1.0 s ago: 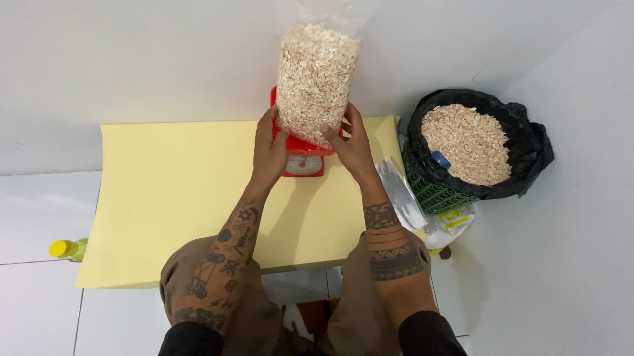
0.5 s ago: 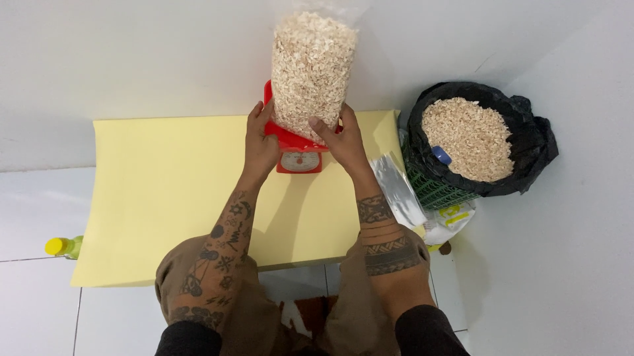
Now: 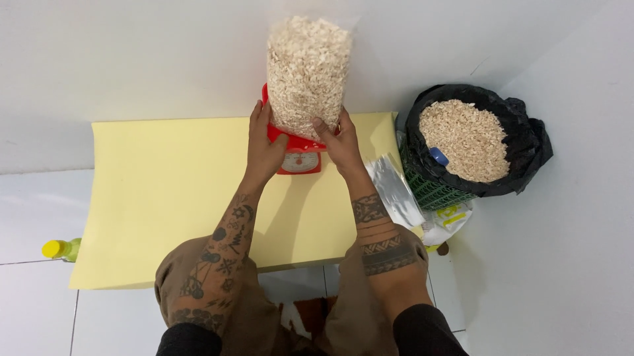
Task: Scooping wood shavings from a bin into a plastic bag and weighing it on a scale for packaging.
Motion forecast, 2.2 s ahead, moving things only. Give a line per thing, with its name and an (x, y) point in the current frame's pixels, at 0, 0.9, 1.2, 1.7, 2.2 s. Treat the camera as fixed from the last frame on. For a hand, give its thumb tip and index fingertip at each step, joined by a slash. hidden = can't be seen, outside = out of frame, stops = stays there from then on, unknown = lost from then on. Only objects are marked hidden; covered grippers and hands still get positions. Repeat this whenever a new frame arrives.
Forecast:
clear plastic bag of wood shavings: (307, 76) (325, 71) (333, 80) (347, 97) (369, 108)
left hand: (282, 141)/(271, 99) (277, 136)/(274, 94) (276, 133)/(270, 96) (285, 150)/(274, 117) (288, 146)/(290, 131)
right hand: (312, 119)/(326, 98) (317, 123)/(328, 102) (307, 131)/(324, 105) (323, 151)/(340, 114) (344, 163)/(364, 121)

